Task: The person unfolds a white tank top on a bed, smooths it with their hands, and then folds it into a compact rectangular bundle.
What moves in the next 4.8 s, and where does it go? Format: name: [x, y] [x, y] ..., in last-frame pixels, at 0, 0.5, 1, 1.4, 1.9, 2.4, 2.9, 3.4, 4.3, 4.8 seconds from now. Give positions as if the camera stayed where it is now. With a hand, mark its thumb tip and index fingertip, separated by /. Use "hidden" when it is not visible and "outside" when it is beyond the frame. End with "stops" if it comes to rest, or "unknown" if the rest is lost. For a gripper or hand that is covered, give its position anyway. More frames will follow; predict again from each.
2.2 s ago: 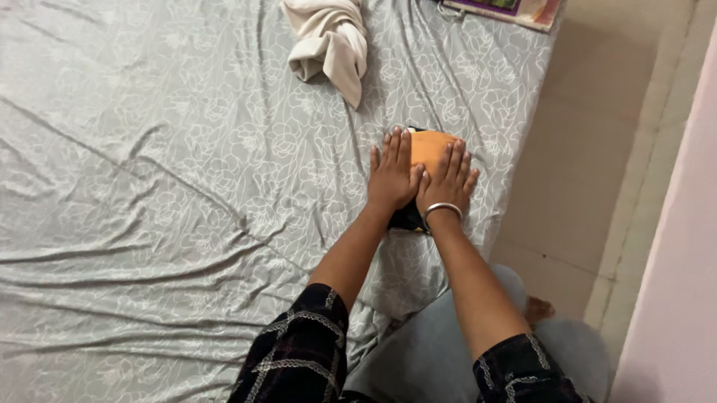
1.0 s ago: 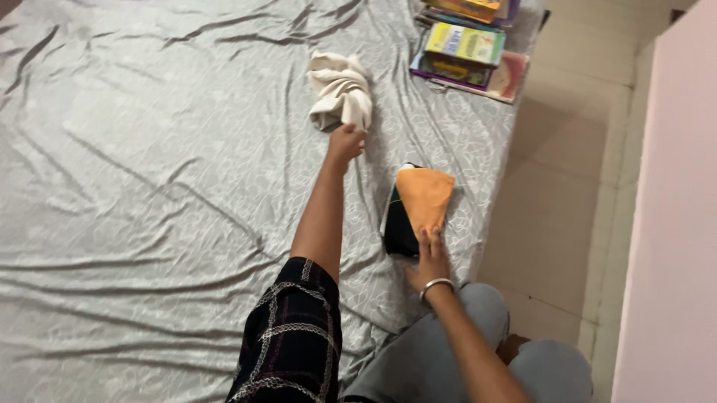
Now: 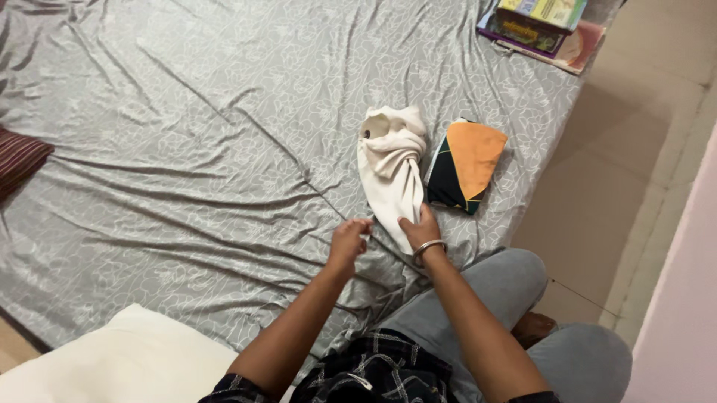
white tank top: [392, 168] [395, 185] [378, 200] [365, 165] [357, 146] [332, 160] [367, 133] [365, 159] [363, 155] [363, 152]
left hand: [363, 223]/[371, 223] [380, 149]/[382, 145] [379, 139]/[412, 128] [335, 77]/[359, 71] [273, 58]/[278, 62] [216, 22]/[210, 31] outside/[292, 2] [312, 129]/[304, 112] [324, 221]/[311, 211] [301, 214]/[299, 214]
right hand: [398, 216]/[407, 202] [393, 245]/[397, 234] [424, 182]/[442, 114] [423, 148]/[427, 132] [454, 115]/[452, 102] [476, 169]/[467, 142] [463, 79]/[478, 67] [431, 171]/[412, 178] [390, 226]/[392, 210] [408, 195]/[407, 194]

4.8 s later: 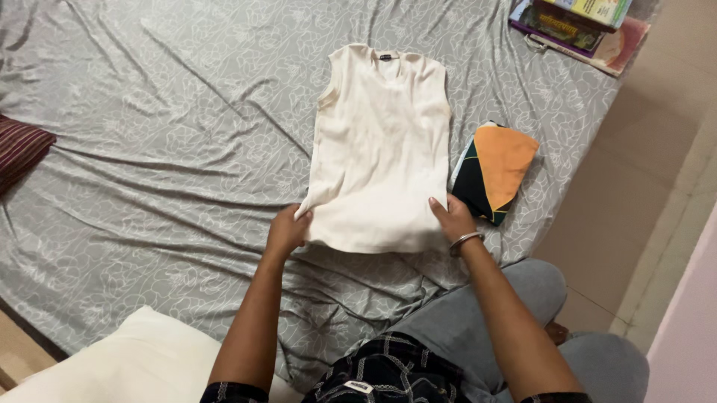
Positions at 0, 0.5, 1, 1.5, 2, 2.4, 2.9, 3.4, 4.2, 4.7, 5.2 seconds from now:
left hand: [311, 214]/[309, 213] [341, 226]/[336, 202] [381, 225]/[381, 199] [378, 224]/[378, 198] [380, 228]/[377, 198] [380, 228]/[377, 198] [342, 210]/[328, 183] [338, 214]/[326, 186] [338, 217]/[327, 191] stops
right hand: [426, 198]/[423, 196] [401, 219]/[413, 198] [381, 223]/[391, 194] [377, 225]/[389, 195] [391, 214]/[416, 187] [398, 211]/[426, 186] [397, 212]/[425, 186] [394, 213]/[423, 187] [372, 185]/[383, 155] [408, 159]/[422, 131] [367, 174]/[393, 150]

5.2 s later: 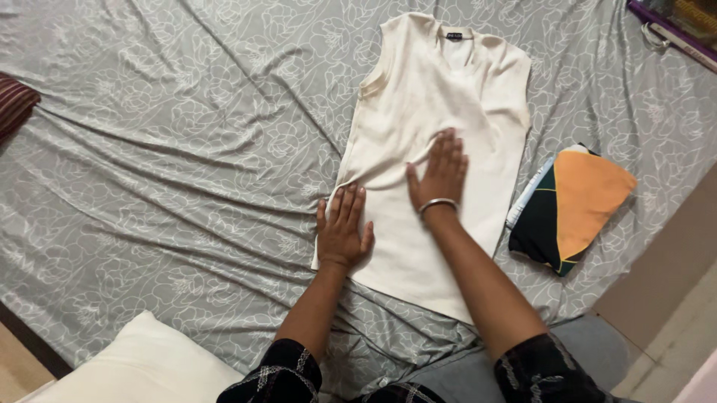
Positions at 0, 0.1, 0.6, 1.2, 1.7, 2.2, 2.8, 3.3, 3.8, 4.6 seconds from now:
left hand: [370, 223]/[359, 189] [368, 222]/[355, 189] [372, 226]/[360, 192] [372, 226]/[360, 194] [373, 226]/[361, 193] [370, 229]/[358, 196] [410, 217]/[411, 184] [413, 98]/[407, 60] [410, 102]/[408, 63] [407, 106]/[405, 68]
right hand: [408, 163]/[444, 135] [381, 164]/[412, 130] [353, 127]/[380, 92] [348, 117]/[368, 83] [339, 122]/[358, 83] [424, 133]/[451, 101] [432, 167]/[464, 138] [432, 168]/[465, 138] [436, 137]/[466, 98] [524, 60]/[545, 54]

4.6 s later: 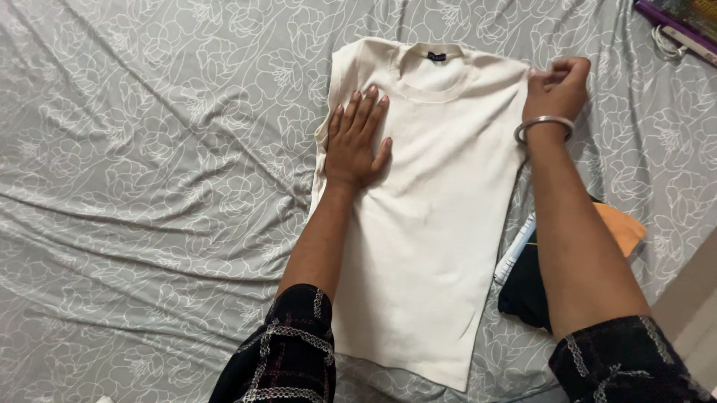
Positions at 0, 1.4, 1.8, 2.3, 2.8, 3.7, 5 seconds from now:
left hand: [388, 140]/[383, 96] [390, 141]/[385, 98] [389, 140]/[384, 97] [442, 145]/[441, 100] [412, 115]/[424, 69] unknown
right hand: [530, 74]/[556, 66] [463, 159]/[517, 124] [444, 147]/[490, 109] [449, 148]/[492, 112] [451, 149]/[496, 112] [449, 145]/[494, 107] [432, 165]/[475, 124]

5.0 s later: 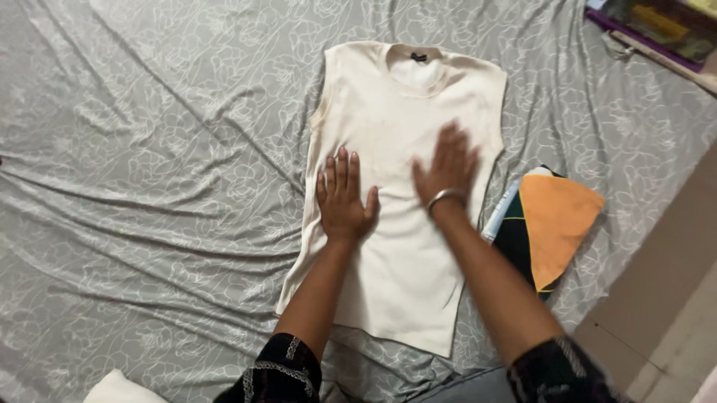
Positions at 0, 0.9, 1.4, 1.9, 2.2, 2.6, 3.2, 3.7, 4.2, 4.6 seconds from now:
white tank top: [398, 194] [398, 194] [398, 194] [398, 194] [398, 186] [400, 184] [402, 194] [404, 182] [402, 172] [401, 167]
left hand: [376, 189]/[352, 154] [375, 253]/[363, 217] [346, 267]/[333, 233] [339, 268]/[313, 239] [305, 262]/[275, 240] [305, 257]/[293, 249] [282, 260]/[303, 246] [295, 247]/[287, 249] [302, 240]/[290, 228] [284, 242]/[277, 237]
right hand: [412, 164]/[447, 128] [394, 243]/[424, 207] [389, 242]/[420, 204] [422, 282]/[443, 246] [449, 270]/[473, 261] [443, 290]/[456, 281] [478, 300]/[455, 280] [462, 273]/[463, 277] [458, 276]/[462, 266] [460, 271]/[467, 267]

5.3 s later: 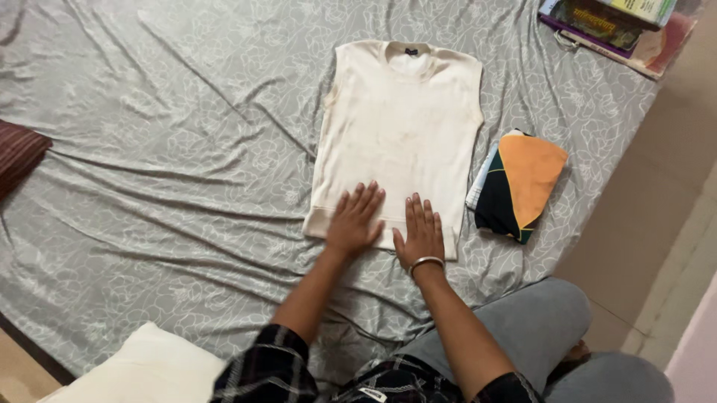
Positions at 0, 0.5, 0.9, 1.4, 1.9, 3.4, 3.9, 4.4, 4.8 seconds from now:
white tank top: [397, 150] [397, 150] [397, 150] [397, 150] [397, 150] [389, 174] stops
left hand: [383, 220]/[380, 187] [364, 218]/[360, 184] [351, 206]/[343, 173] [348, 206]/[341, 173] [324, 232]/[333, 206] [313, 219]/[303, 203] [385, 230]/[386, 202] [379, 231]/[374, 200] [376, 233]/[368, 199]
right hand: [394, 230]/[410, 199] [395, 229]/[423, 196] [409, 227]/[438, 194] [407, 232]/[436, 192] [442, 249]/[431, 229] [436, 234]/[452, 218] [388, 233]/[395, 204] [383, 236]/[401, 202] [390, 237]/[413, 203]

